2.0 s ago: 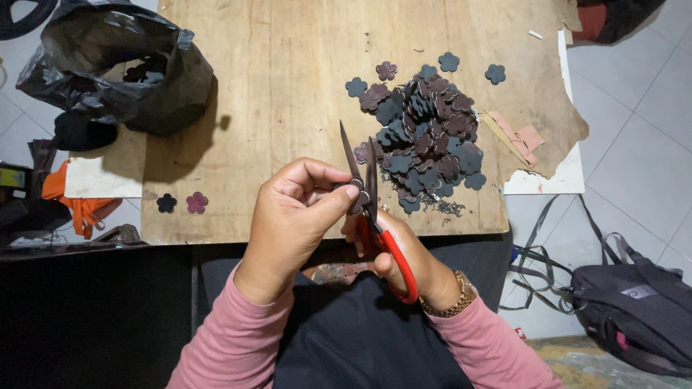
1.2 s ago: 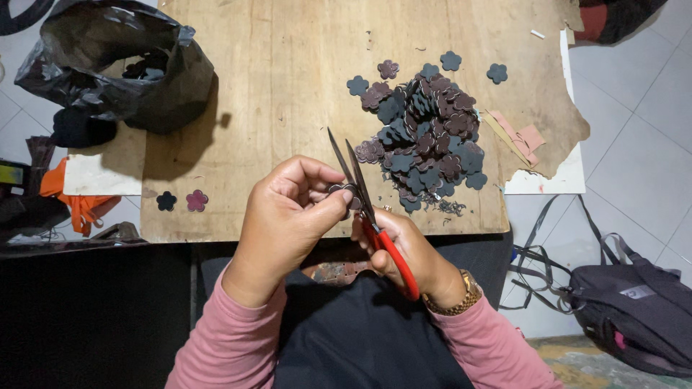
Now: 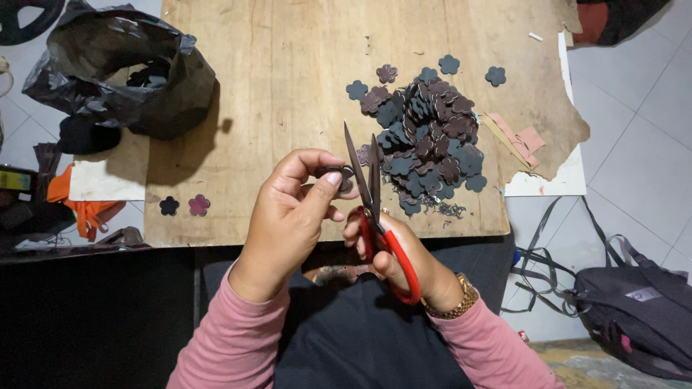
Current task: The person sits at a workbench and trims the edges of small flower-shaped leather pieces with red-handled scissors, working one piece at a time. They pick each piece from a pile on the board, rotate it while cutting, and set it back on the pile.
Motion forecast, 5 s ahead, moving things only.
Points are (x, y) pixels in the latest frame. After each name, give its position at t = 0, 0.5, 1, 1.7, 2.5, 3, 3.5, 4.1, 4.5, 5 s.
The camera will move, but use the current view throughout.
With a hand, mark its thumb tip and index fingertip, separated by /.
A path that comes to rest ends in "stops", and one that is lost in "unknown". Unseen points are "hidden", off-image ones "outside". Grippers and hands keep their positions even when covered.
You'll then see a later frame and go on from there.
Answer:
red-handled scissors: (373, 212) (369, 219) (375, 214) (373, 213) (368, 217) (366, 220) (366, 223) (426, 197) (419, 188) (405, 153)
dark brown leather flower piece: (338, 178) (342, 173) (356, 177) (352, 177) (338, 180) (337, 185) (338, 186) (354, 198) (354, 208) (311, 181)
left hand: (337, 180)/(341, 164) (341, 179)/(334, 173) (357, 184)/(346, 182) (353, 185)/(342, 179) (338, 189)/(317, 167) (334, 194)/(314, 169) (334, 195)/(318, 171) (353, 205)/(354, 195) (352, 215)/(356, 208) (307, 184)/(306, 170)
right hand: (384, 263)/(349, 233) (384, 271)/(343, 223) (382, 260)/(350, 223) (387, 263)/(354, 235) (392, 268)/(362, 248) (386, 275)/(368, 252) (381, 276)/(370, 250) (375, 232)/(376, 210) (370, 222)/(378, 208) (367, 172)/(382, 156)

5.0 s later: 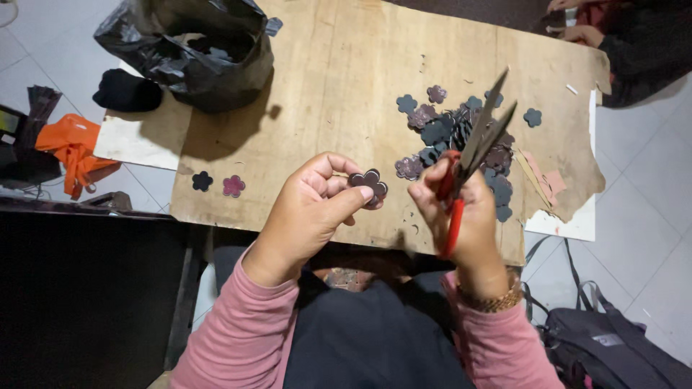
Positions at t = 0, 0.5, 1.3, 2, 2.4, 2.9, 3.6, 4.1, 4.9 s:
red-handled scissors: (457, 177) (411, 206) (430, 229) (423, 226) (423, 227) (431, 222) (423, 222) (419, 224) (419, 227)
dark brown leather flower piece: (368, 187) (365, 174) (419, 214) (415, 214) (416, 215) (407, 201) (397, 179) (400, 190) (409, 206)
left hand: (365, 189)/(364, 176) (367, 176)/(368, 156) (413, 206)/(412, 198) (409, 205)/(408, 198) (409, 205)/(408, 198) (409, 205)/(409, 173) (391, 189)/(395, 169) (393, 188)/(398, 173) (399, 204)/(396, 194)
right hand: (415, 188)/(433, 175) (409, 240)/(382, 210) (446, 274)/(396, 239) (437, 267)/(397, 243) (436, 264)/(400, 249) (443, 262)/(395, 235) (433, 261)/(389, 237) (426, 263)/(387, 220) (426, 265)/(390, 239)

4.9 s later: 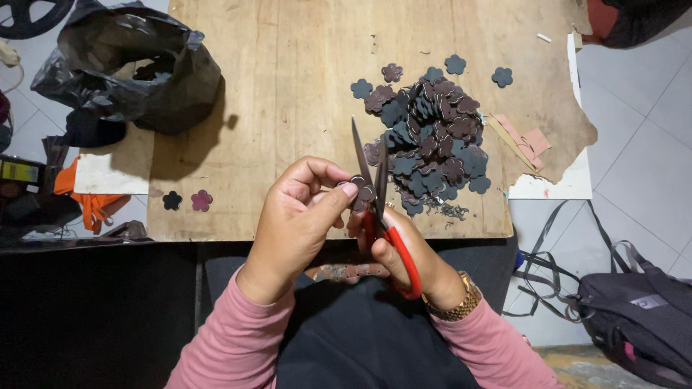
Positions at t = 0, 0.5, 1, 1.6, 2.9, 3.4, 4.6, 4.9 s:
dark brown leather flower piece: (360, 192) (350, 189) (344, 184) (359, 195) (368, 194) (368, 192) (347, 191) (343, 190)
left hand: (349, 191)/(345, 182) (352, 198)/(345, 163) (349, 188)/(341, 177) (351, 187)/(345, 183) (359, 186)/(358, 183) (359, 186)/(356, 183) (346, 187)/(332, 169) (345, 187)/(332, 157)
right hand: (378, 250)/(356, 228) (376, 250)/(352, 230) (379, 248)/(351, 224) (370, 253)/(346, 231) (374, 245)/(351, 223) (372, 245)/(358, 238) stops

